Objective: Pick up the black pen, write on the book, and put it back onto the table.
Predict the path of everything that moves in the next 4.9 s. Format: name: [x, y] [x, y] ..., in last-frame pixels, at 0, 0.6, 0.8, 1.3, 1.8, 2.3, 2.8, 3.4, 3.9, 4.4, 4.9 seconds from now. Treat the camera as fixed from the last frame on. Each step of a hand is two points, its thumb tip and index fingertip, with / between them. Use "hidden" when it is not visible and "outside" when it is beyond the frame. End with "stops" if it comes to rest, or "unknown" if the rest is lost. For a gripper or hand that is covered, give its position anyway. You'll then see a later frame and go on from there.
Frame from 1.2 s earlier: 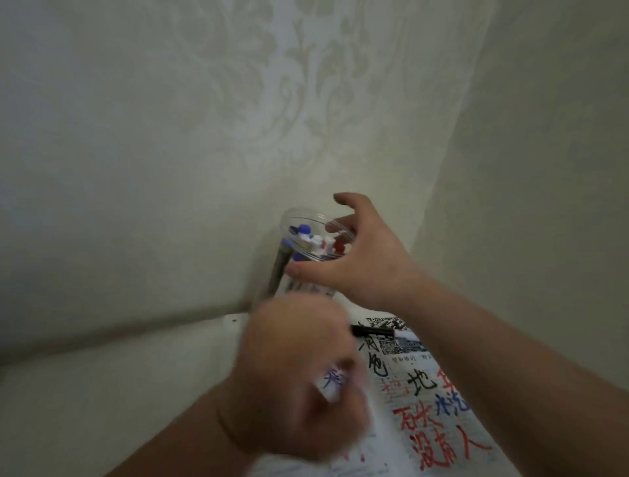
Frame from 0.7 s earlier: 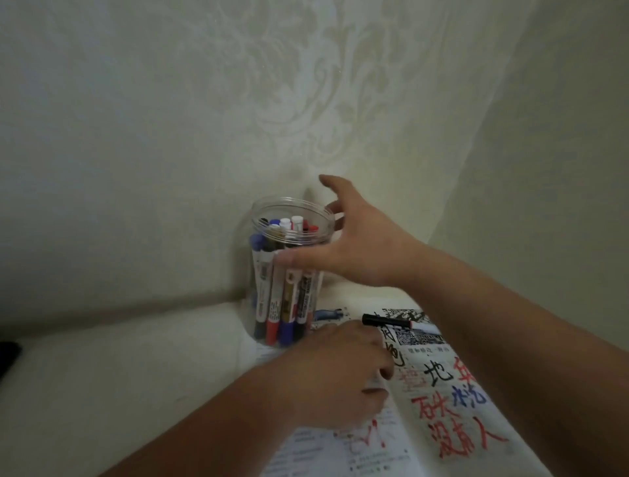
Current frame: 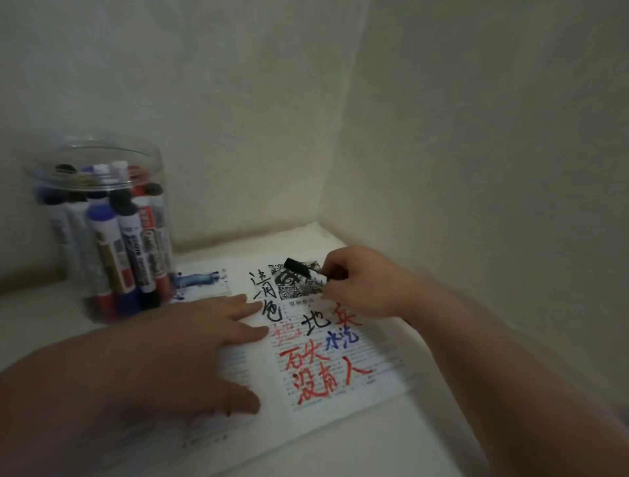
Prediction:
black marker with white barrel: [318, 278] [310, 326] [315, 312] [315, 281] [402, 282] [424, 333] [422, 331] [425, 329] [421, 333] [417, 341] [388, 270]
black marker cap: [297, 267] [276, 320] [277, 315] hidden hidden hidden hidden hidden hidden [310, 320] [313, 324]
left hand: [262, 411]/[282, 318] [316, 328]/[304, 282] [297, 306]/[297, 305] [297, 302]/[307, 296] [312, 423]/[310, 341] [318, 353]/[329, 323] [323, 351]/[334, 323] [297, 325]/[317, 318] [293, 311]/[329, 282] [313, 317]/[338, 286] [319, 327]/[329, 278]
right hand: [323, 286]/[325, 286] [313, 323]/[301, 329] [317, 330]/[308, 304] [308, 276]/[307, 287] [369, 264]/[368, 291] [384, 360]/[391, 355] [379, 355]/[390, 349] [387, 355]/[396, 352] [386, 360]/[396, 357] [388, 371]/[396, 368] [349, 266]/[350, 282]

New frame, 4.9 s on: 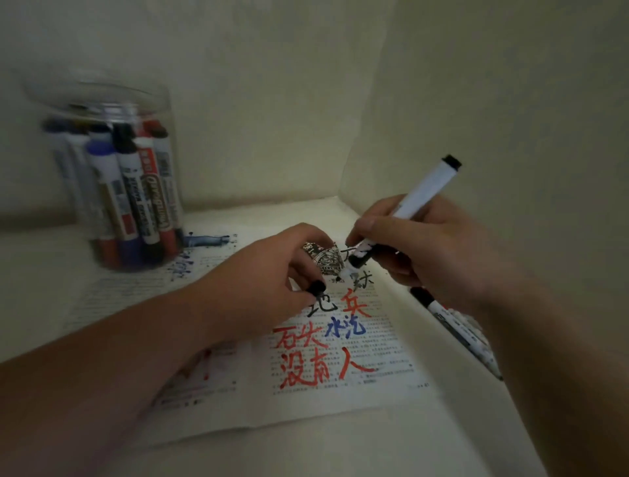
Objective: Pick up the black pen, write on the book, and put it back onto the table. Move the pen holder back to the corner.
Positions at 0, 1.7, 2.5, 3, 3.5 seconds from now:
clear plastic jar of markers: [116, 177] [116, 177] [126, 179] [342, 173] [342, 171]
black marker with white barrel: [399, 217] [450, 329] [393, 288] stops
black marker cap: [316, 288] [501, 371] [458, 350] [429, 336] hidden
left hand: [323, 294]/[338, 243] [334, 290]/[330, 283] unknown
right hand: [359, 225]/[359, 245] [443, 343]/[461, 329] [25, 150]/[152, 34] [317, 142]/[385, 117] [323, 190]/[340, 183]

